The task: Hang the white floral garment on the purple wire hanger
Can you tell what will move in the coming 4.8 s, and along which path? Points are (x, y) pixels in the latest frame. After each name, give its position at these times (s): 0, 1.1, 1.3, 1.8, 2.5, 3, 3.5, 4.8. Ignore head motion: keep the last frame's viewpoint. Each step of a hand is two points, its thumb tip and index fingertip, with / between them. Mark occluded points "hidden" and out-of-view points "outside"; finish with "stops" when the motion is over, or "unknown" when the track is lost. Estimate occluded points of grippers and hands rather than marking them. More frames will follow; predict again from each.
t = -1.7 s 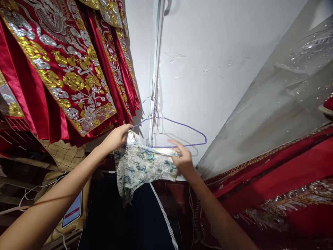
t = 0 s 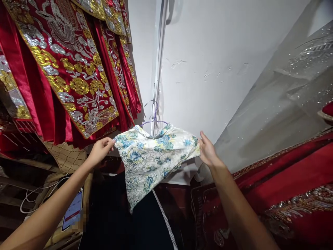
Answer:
white floral garment: (151, 158) (135, 198) (117, 196) (138, 159) (149, 157) (143, 155) (144, 148) (148, 151)
purple wire hanger: (155, 126) (132, 143) (127, 173) (139, 125) (148, 131) stops
left hand: (116, 140)/(114, 145) (138, 164)/(141, 147) (119, 175)/(129, 176) (103, 146)/(106, 145) (148, 175)/(148, 179) (147, 183)/(152, 175) (147, 164)/(147, 155) (148, 167)/(142, 168)
right hand: (192, 132)/(183, 134) (147, 225)/(138, 201) (163, 158)/(161, 151) (177, 127)/(175, 131) (192, 140)/(191, 138) (142, 188)/(144, 187) (141, 181)/(142, 182) (180, 132)/(178, 132)

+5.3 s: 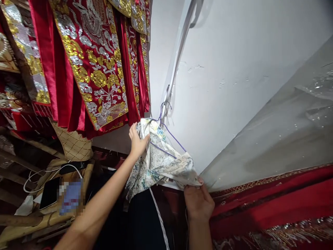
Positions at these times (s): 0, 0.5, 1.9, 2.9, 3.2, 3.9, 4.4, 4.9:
white floral garment: (159, 163) (154, 168) (157, 213) (142, 172) (143, 172) (145, 175) (150, 173) (156, 162)
left hand: (148, 136)/(138, 125) (132, 131)/(134, 133) unknown
right hand: (202, 183)/(201, 183) (195, 187)/(194, 185) (181, 194)/(178, 201) (166, 152)/(163, 155) (168, 154)/(166, 157) (169, 156)/(167, 161) (183, 161)/(194, 140) (199, 144)/(189, 150)

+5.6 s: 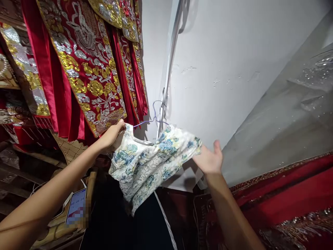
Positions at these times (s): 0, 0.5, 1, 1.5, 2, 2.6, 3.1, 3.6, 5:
white floral garment: (149, 161) (125, 201) (145, 161) (143, 162) (143, 159) (144, 159) (144, 158) (147, 160) (147, 162)
purple wire hanger: (155, 128) (125, 149) (166, 132) (157, 134) stops
left hand: (127, 124)/(125, 135) (136, 133)/(140, 144) unknown
right hand: (213, 139)/(192, 137) (156, 175)/(160, 149) (176, 156)/(185, 137) (173, 167)/(173, 162) (149, 181)/(149, 192) (144, 189)/(147, 200) (150, 180)/(153, 189) (197, 118)/(198, 129) (158, 148)/(159, 154)

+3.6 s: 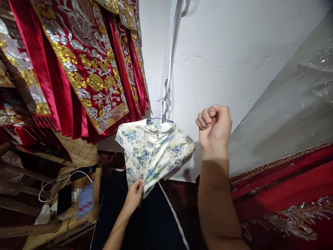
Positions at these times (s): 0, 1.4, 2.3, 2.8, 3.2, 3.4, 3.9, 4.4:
white floral garment: (151, 153) (152, 155) (155, 157) (157, 162) (161, 176) (155, 177) (157, 165) (150, 168)
left hand: (146, 183)/(146, 188) (151, 189)/(148, 196) (168, 129)/(168, 130) (131, 165)/(131, 164) (162, 169)/(163, 171) (166, 167)/(168, 167) (139, 172)/(135, 174) (126, 163)/(124, 168)
right hand: (204, 108)/(206, 120) (162, 141)/(164, 147) (169, 140)/(167, 148) (162, 169)/(163, 178) (179, 169)/(175, 175) (171, 166)/(163, 170) (175, 145)/(177, 142) (171, 143)/(172, 146)

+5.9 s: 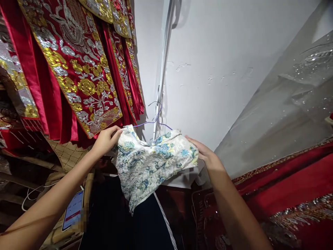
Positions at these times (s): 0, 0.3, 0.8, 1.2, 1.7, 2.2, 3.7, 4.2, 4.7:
white floral garment: (151, 161) (155, 161) (138, 191) (129, 184) (126, 177) (140, 156) (145, 152) (151, 158) (153, 160)
purple wire hanger: (157, 129) (155, 127) (148, 145) (121, 167) (119, 148) (143, 123) (155, 132) stops
left hand: (123, 132)/(123, 135) (120, 129)/(121, 123) (152, 167)/(156, 151) (101, 162)/(114, 166) (107, 141)/(114, 137) (128, 165)/(133, 164) (160, 167)/(158, 154) (163, 135)/(160, 127) (152, 133)/(150, 127)
right hand: (186, 133)/(179, 138) (187, 140)/(178, 137) (141, 227)/(142, 208) (166, 155)/(162, 148) (162, 166)/(154, 158) (179, 127)/(178, 123) (150, 183)/(147, 191) (152, 181)/(153, 192) (148, 186)/(149, 191)

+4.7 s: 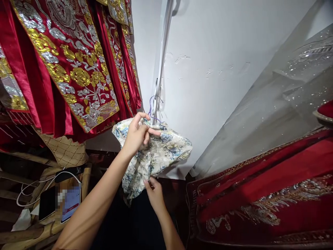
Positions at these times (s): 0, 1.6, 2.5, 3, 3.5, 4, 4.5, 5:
white floral garment: (151, 154) (150, 161) (134, 207) (143, 182) (140, 172) (135, 167) (138, 166) (139, 165)
purple wire hanger: (152, 118) (152, 118) (152, 118) (152, 118) (152, 118) (152, 118) (152, 118) (158, 131)
left hand: (151, 127)/(149, 121) (134, 139)/(132, 145) (147, 185)/(152, 172) (119, 178)/(117, 180) (117, 158)/(121, 163) (118, 157)/(116, 163) (114, 158)/(114, 161) (124, 134)/(127, 129)
right hand: (146, 180)/(146, 184) (188, 166)/(185, 168) (141, 195)/(135, 184) (168, 169)/(173, 170) (167, 151)/(167, 148) (157, 139)/(155, 141) (158, 147)/(159, 149) (160, 150)/(161, 152)

